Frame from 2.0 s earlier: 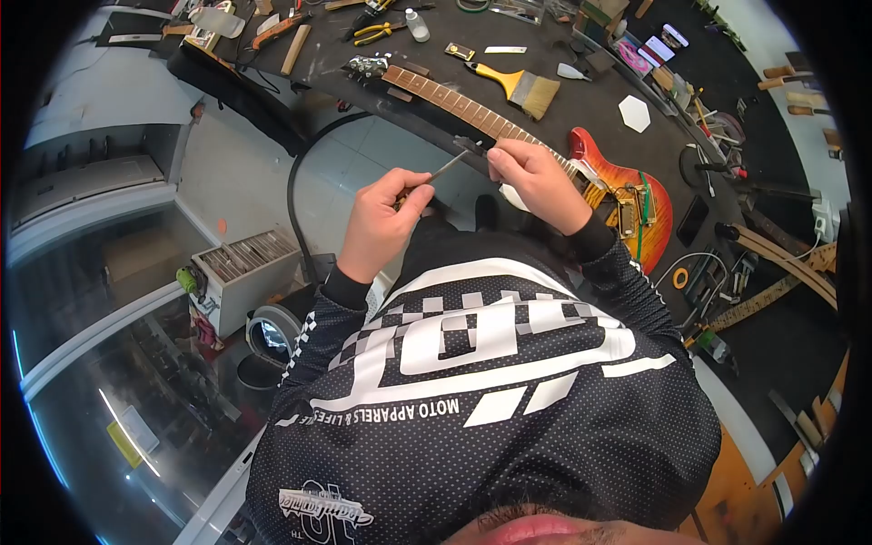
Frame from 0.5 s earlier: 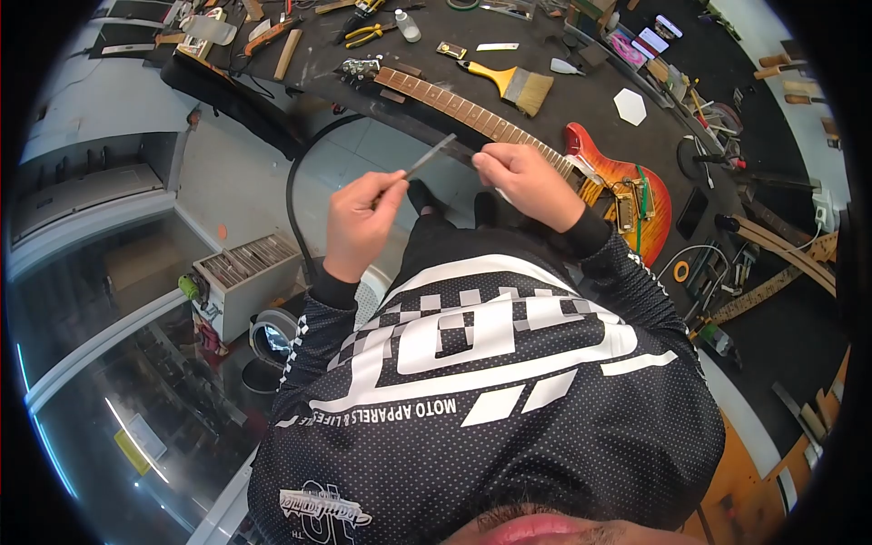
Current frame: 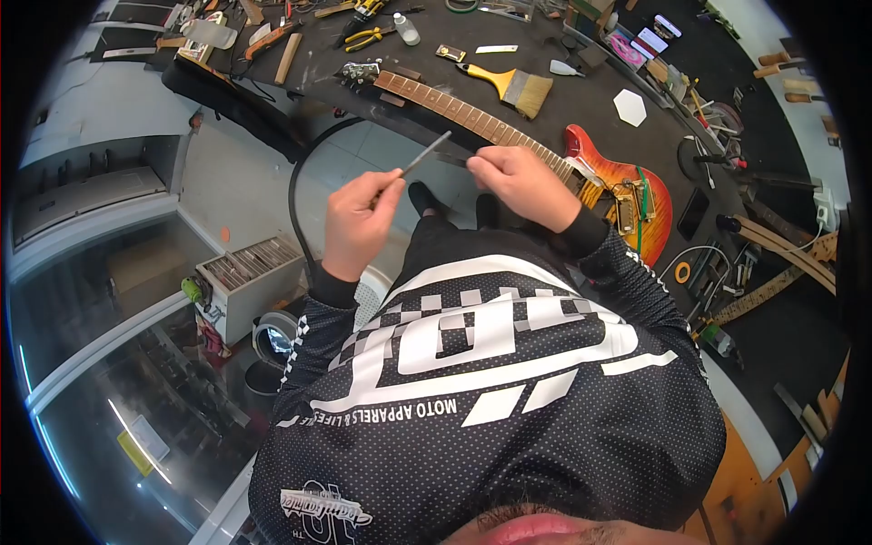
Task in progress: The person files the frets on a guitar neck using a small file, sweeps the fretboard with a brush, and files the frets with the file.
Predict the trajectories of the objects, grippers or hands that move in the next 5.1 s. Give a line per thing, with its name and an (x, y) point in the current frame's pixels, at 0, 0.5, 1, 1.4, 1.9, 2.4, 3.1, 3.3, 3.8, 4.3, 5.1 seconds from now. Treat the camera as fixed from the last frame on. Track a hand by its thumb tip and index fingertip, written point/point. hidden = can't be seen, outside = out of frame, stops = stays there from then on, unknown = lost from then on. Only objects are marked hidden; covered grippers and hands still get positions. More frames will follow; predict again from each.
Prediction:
small metal file with yellow-black handle: (414, 162) (411, 158) (403, 161) (424, 175) (430, 179) (399, 171) (350, 215) (345, 225) (357, 209) (344, 215) (379, 174)
yellow-handled paintbrush: (514, 86) (514, 86) (514, 86) (514, 86) (514, 86) (514, 86) (505, 83) (507, 78) (453, 154) (527, 62) (537, 73)
thin black wire brush: (459, 161) (458, 163) (460, 166) (449, 163) hidden hidden (591, 109) stops
left hand: (399, 184)/(397, 174) (395, 181)/(394, 174) (392, 183)/(391, 178) (408, 192)/(407, 185) (419, 198)/(416, 192) (384, 196)/(380, 195) (345, 225)/(357, 219) (340, 235)/(352, 230) (350, 219)/(362, 213) (343, 225)/(351, 223) (375, 183)/(386, 181)
right hand: (474, 164)/(484, 182) (473, 167)/(482, 183) (474, 169)/(483, 187) (462, 165)/(468, 185) (484, 151)/(487, 172) (534, 117)/(535, 127) (513, 100)/(514, 67) (513, 101)/(516, 62) (451, 179)/(452, 130) (531, 84)/(531, 48) (479, 214)/(464, 191)

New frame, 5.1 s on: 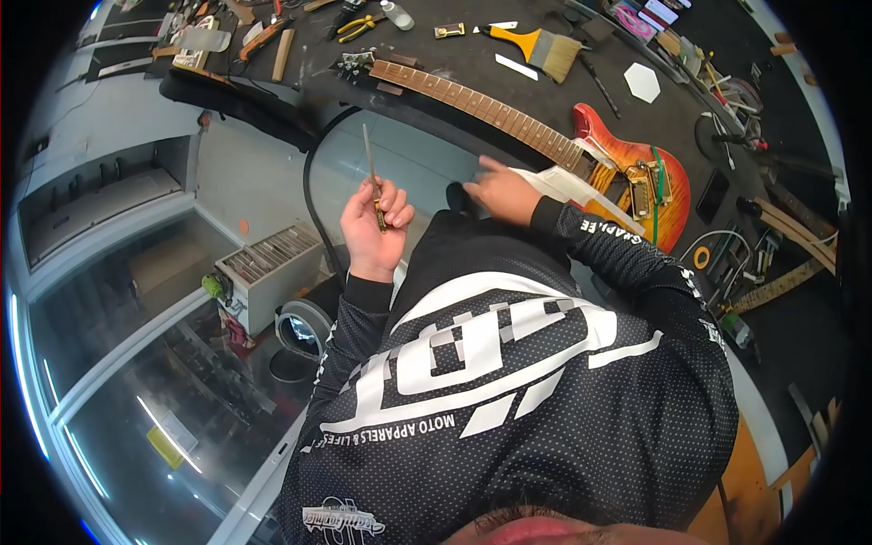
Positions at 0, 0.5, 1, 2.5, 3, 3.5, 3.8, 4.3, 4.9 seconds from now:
small metal file with yellow-black handle: (372, 174) (384, 108) (448, 103) (480, 151) (482, 145) (482, 144) (483, 145) (489, 130) (487, 135)
left hand: (369, 184)/(379, 182) (376, 119)/(387, 113) (442, 116)/(443, 105) (465, 167)/(471, 157) (473, 157)/(477, 150) (473, 158)/(478, 148) (473, 162)/(479, 147) (478, 149)/(484, 138) (476, 153)/(482, 141)
right hand: (486, 203)/(469, 179) (475, 184)/(464, 172) (487, 146)/(484, 131) (515, 141)/(498, 123) stops

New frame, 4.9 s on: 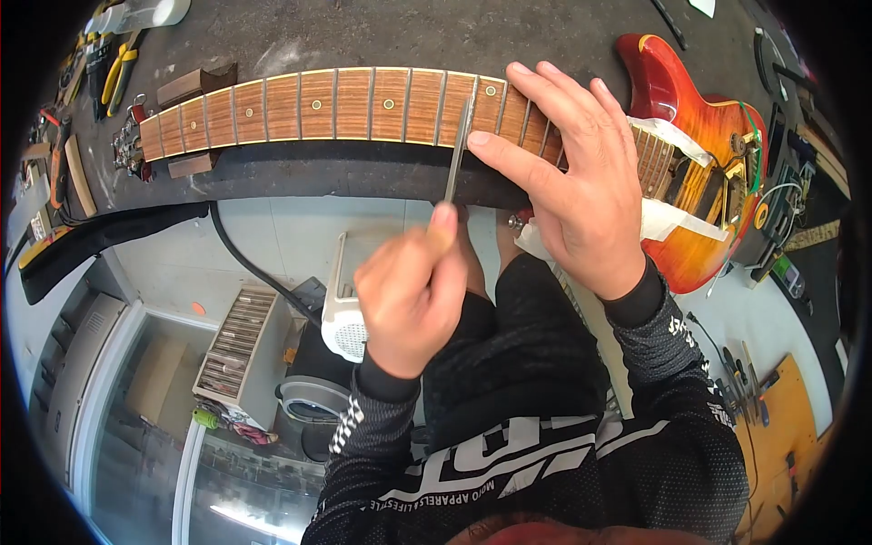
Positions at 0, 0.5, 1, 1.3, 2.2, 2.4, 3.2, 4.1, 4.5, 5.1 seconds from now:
small metal file with yellow-black handle: (454, 173) (458, 144) (464, 115) (464, 123) (449, 203) (466, 116) (452, 204) (468, 110) (460, 154) (470, 103)
left hand: (444, 229)/(452, 205) (446, 215)/(456, 184) (446, 208)/(457, 167) (452, 204)/(458, 189) (440, 239)/(451, 210) (449, 204)/(459, 172) (435, 252)/(443, 242) (453, 197)/(460, 147) (447, 222)/(456, 188) (458, 189)/(463, 156)
right hand: (536, 168)/(480, 138) (535, 167)/(482, 135) (535, 168)/(483, 136) (538, 165)/(494, 135) (530, 156)/(520, 142) stops

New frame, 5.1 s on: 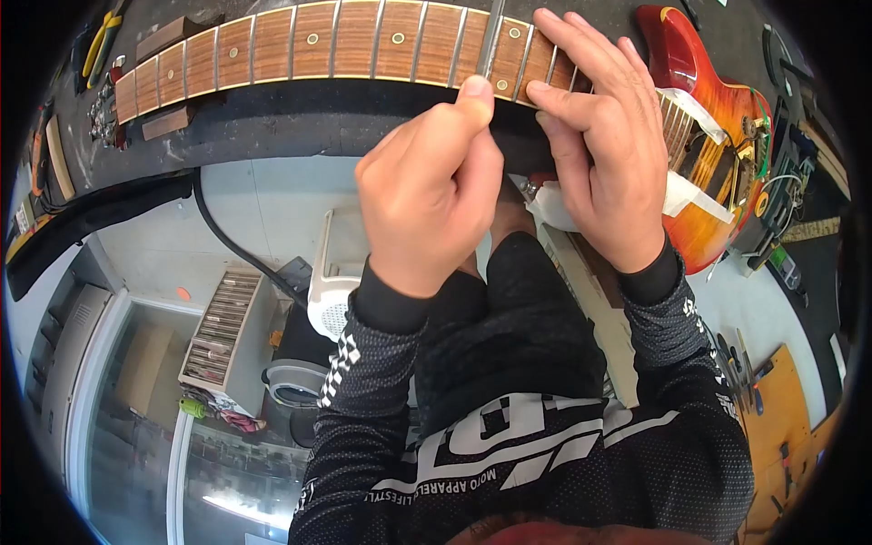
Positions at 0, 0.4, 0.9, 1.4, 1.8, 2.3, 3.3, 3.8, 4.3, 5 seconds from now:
small metal file with yellow-black handle: (489, 48) (482, 70) (392, 171) (485, 134) (475, 160) (497, 56) (486, 101) (494, 71) (488, 105) (497, 57)
left hand: (469, 143)/(481, 102) (464, 155)/(477, 112) (422, 227)/(375, 200) (466, 197)/(466, 159) (453, 222)/(469, 189) (480, 153)/(497, 92) (467, 183)/(487, 128) (475, 161)/(495, 98) (475, 178)/(493, 135) (482, 152)/(502, 97)
right hand: (548, 107)/(541, 91) (545, 108)/(540, 89) (553, 157)/(514, 144) (577, 133)/(527, 90) (574, 132)/(513, 89) (578, 128)/(511, 81) (579, 126)/(513, 75) (570, 120)/(514, 67) (569, 121)/(518, 64) (570, 121)/(520, 60)

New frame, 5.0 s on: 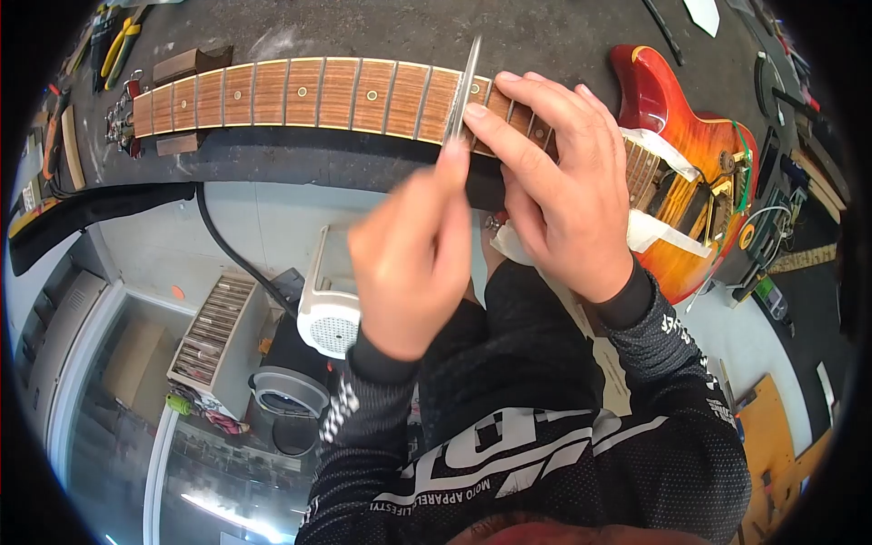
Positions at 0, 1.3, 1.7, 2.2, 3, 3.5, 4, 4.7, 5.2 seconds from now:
small metal file with yellow-black handle: (461, 109) (442, 183) (450, 156) (454, 134) (442, 187) (457, 126) (444, 198) (437, 210) (461, 97)
left hand: (444, 195)/(460, 148) (430, 235)/(442, 200) (431, 226)/(446, 186) (435, 209)/(449, 165) (427, 237)/(440, 200) (439, 204)/(448, 162) (426, 250)/(434, 231) (420, 261)/(428, 242) (447, 180)/(460, 131)
right hand: (529, 165)/(478, 114) (533, 169)/(471, 127) (535, 167)/(470, 130) (537, 167)/(464, 131) (536, 164)/(463, 131) (538, 166)/(462, 131) (543, 171)/(465, 136) (542, 172)/(461, 134) (538, 164)/(464, 126)

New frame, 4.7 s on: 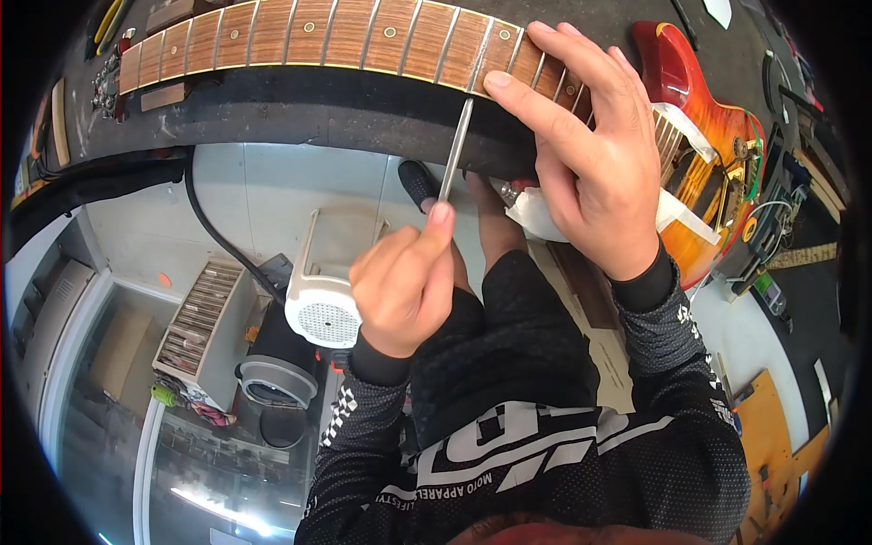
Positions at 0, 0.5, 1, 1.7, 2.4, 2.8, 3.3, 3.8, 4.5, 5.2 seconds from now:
small metal file with yellow-black handle: (451, 172) (491, 42) (457, 160) (464, 136) (470, 118) (486, 64) (461, 148) (463, 134) (244, 122) (488, 103)
left hand: (428, 230)/(441, 205) (467, 134)/(492, 73) (435, 224)/(451, 184) (443, 197)/(466, 144) (454, 183)/(472, 141) (461, 150)/(481, 102) (436, 213)/(454, 173) (442, 198)/(458, 162) (210, 151)/(262, 71) (464, 170)/(469, 138)
right hand: (570, 133)/(490, 79) (566, 125)/(494, 70) (565, 125)/(492, 70) (567, 126)/(495, 71) (566, 126)/(495, 69) (563, 125)/(493, 69) (565, 128)/(494, 71) (563, 130)/(498, 68) (544, 174)/(491, 138) (570, 132)/(531, 84)

